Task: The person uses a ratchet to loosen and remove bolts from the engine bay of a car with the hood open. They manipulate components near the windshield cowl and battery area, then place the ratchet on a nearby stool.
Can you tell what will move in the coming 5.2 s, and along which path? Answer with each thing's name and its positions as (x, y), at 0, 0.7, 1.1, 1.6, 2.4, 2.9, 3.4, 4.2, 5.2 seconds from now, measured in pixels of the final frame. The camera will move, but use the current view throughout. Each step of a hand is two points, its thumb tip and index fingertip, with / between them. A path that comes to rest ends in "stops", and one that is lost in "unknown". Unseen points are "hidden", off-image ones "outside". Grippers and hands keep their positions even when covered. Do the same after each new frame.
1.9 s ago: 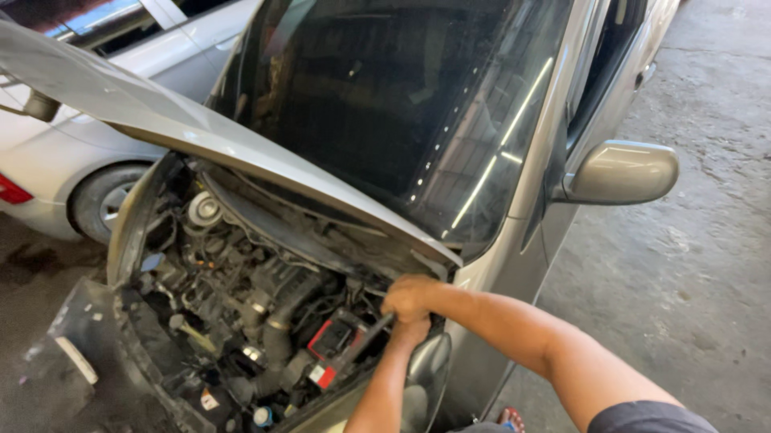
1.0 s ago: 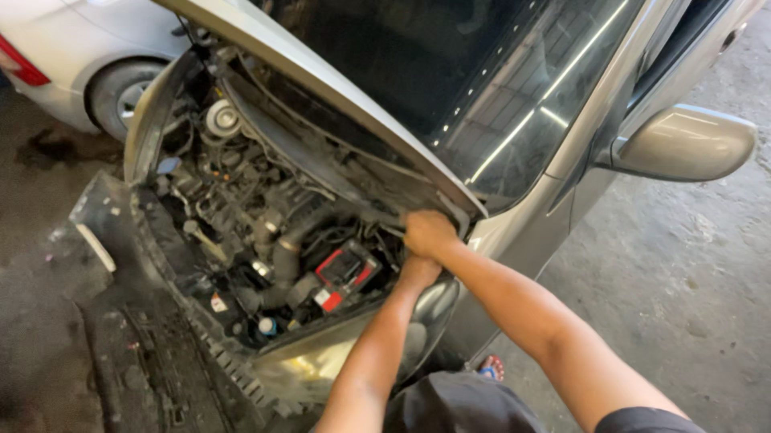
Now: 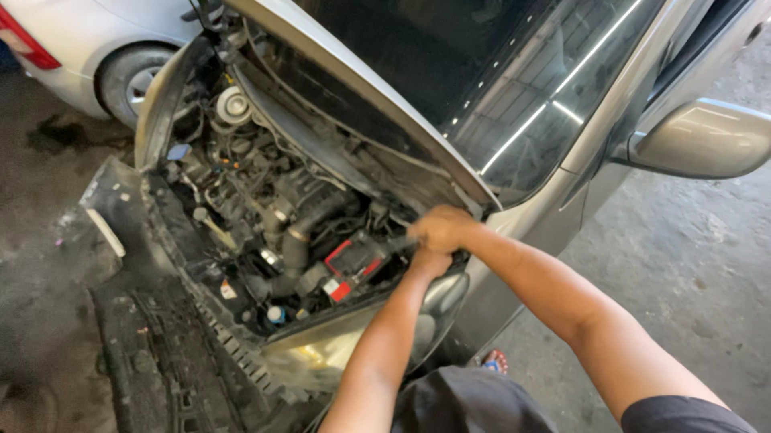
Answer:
long black-handled ratchet wrench: (399, 243) (413, 216) (412, 217) (396, 247) (402, 231) (401, 272) (405, 214) (400, 227) (423, 212)
right hand: (426, 243)/(418, 241) (425, 224)/(426, 211) (427, 226)/(424, 222) (423, 248)/(420, 243) (434, 249)/(427, 239) (427, 259)/(423, 255) (425, 227)/(426, 220) (424, 241)/(422, 236) (433, 216)/(432, 207)

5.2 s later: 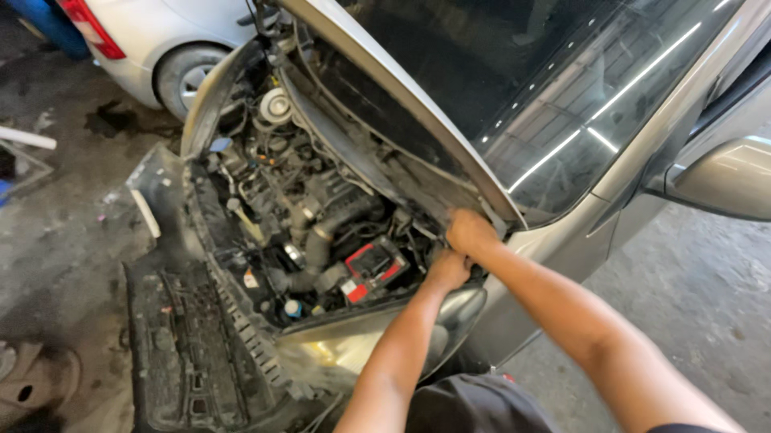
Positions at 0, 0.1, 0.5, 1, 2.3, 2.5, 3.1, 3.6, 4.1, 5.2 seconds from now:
long black-handled ratchet wrench: (438, 218) (417, 256) (415, 242) (416, 278) (414, 265) (433, 213) (412, 271) (413, 225) (428, 220) (409, 245)
left hand: (468, 259)/(466, 255) (468, 260)/(467, 252) (468, 258)/(470, 247) (469, 255)/(471, 244) (462, 261)/(465, 244) (466, 251)/(469, 240) (465, 252)/(466, 241) (467, 254)/(468, 242) (468, 253)/(468, 239) (345, 271)/(367, 254)
right hand: (449, 221)/(448, 213) (445, 263)/(442, 254) (444, 259)/(445, 249) (442, 270)/(437, 265) (443, 260)/(441, 252) (442, 227)/(444, 215) (435, 259)/(426, 256) (438, 246)/(430, 234) (444, 225)/(444, 217) (444, 246)/(430, 237)

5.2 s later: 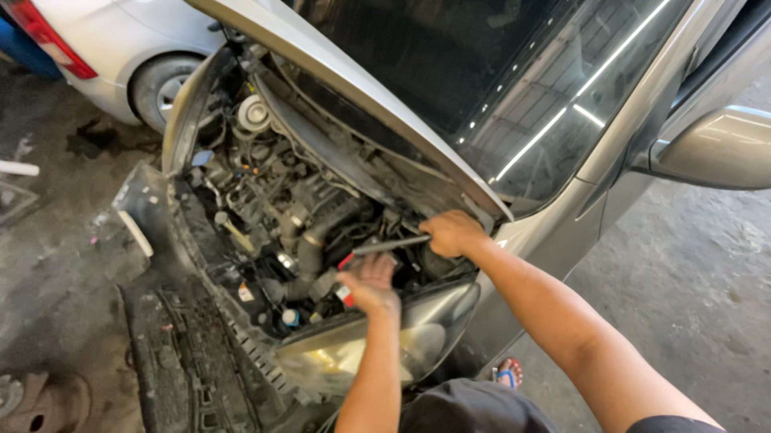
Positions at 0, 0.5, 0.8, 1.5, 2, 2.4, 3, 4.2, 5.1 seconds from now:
long black-handled ratchet wrench: (401, 243) (412, 203) (421, 271) (408, 240) (411, 268) (404, 253) (411, 230) (440, 226) (443, 223)
left hand: (340, 273)/(362, 254) (364, 174)/(377, 175) (367, 293)/(373, 283) (342, 218)/(355, 217) (334, 281)/(353, 277) (327, 245)/(345, 245) (386, 243)/(390, 245) (408, 214)/(410, 223) (484, 242)/(484, 234)
right hand: (436, 241)/(422, 233) (430, 225)/(432, 219) (443, 260)/(431, 252) (431, 244)/(433, 234) (441, 256)/(435, 243) (433, 250)/(434, 235) (449, 225)/(443, 214) (474, 219)/(483, 218) (474, 242)/(482, 227)

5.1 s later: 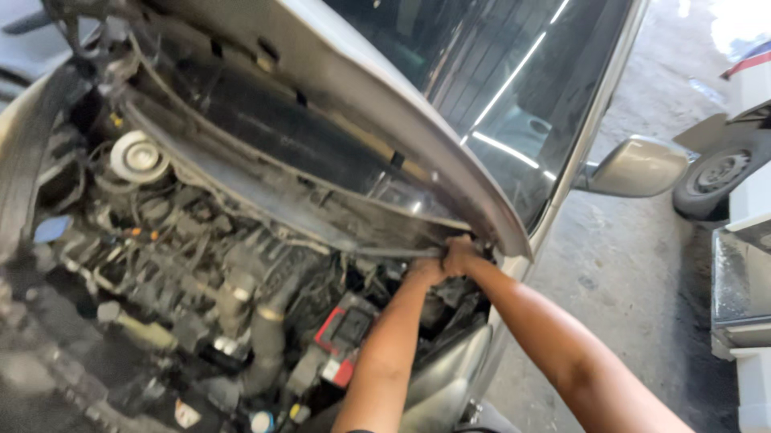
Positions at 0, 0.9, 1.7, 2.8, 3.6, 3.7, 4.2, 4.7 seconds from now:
long black-handled ratchet wrench: (407, 253) (414, 267) (423, 274) (581, 382) (587, 390) stops
left hand: (451, 265)/(446, 256) (449, 262)/(448, 257) (437, 237)/(428, 229) (442, 255)/(424, 240) (430, 252)/(425, 248) (433, 258)/(431, 252) (436, 252)/(425, 254) (438, 257)/(434, 252)
right hand: (449, 269)/(449, 251) (463, 250)/(459, 245) (429, 244)/(419, 228) (548, 373)/(529, 350) (554, 367)/(537, 346) stops

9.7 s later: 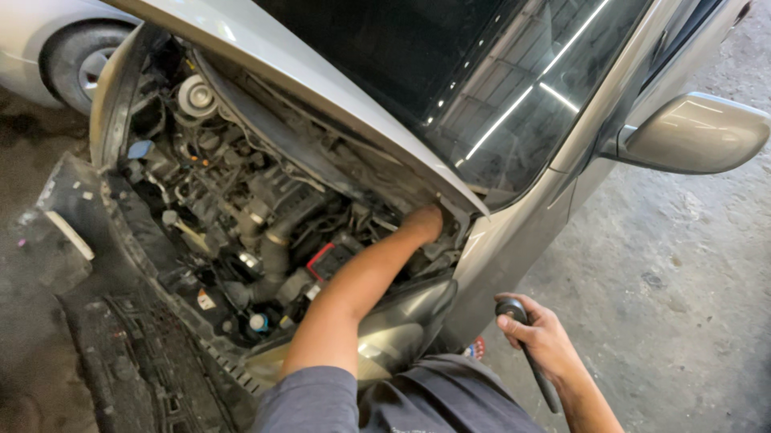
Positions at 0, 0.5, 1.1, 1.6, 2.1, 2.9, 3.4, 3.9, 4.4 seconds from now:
long black-handled ratchet wrench: (530, 356) (527, 356) (526, 353) (527, 354) (529, 356) (505, 374) (500, 411) (464, 355) (414, 237)
left hand: (435, 222)/(436, 219) (444, 228)/(446, 223) (437, 227)/(438, 224) (437, 225)/(437, 221) (439, 217)/(433, 208) (450, 217)/(450, 214) (461, 216)/(461, 217) (461, 271)/(466, 265) (410, 245)/(418, 239)
right hand: (498, 321)/(496, 301) (496, 320)/(491, 300) (493, 319)/(489, 300) (493, 320)/(489, 299) (495, 321)/(490, 300) (476, 336)/(477, 314) (479, 366)/(486, 346) (462, 297)/(464, 281) (440, 207)/(436, 217)

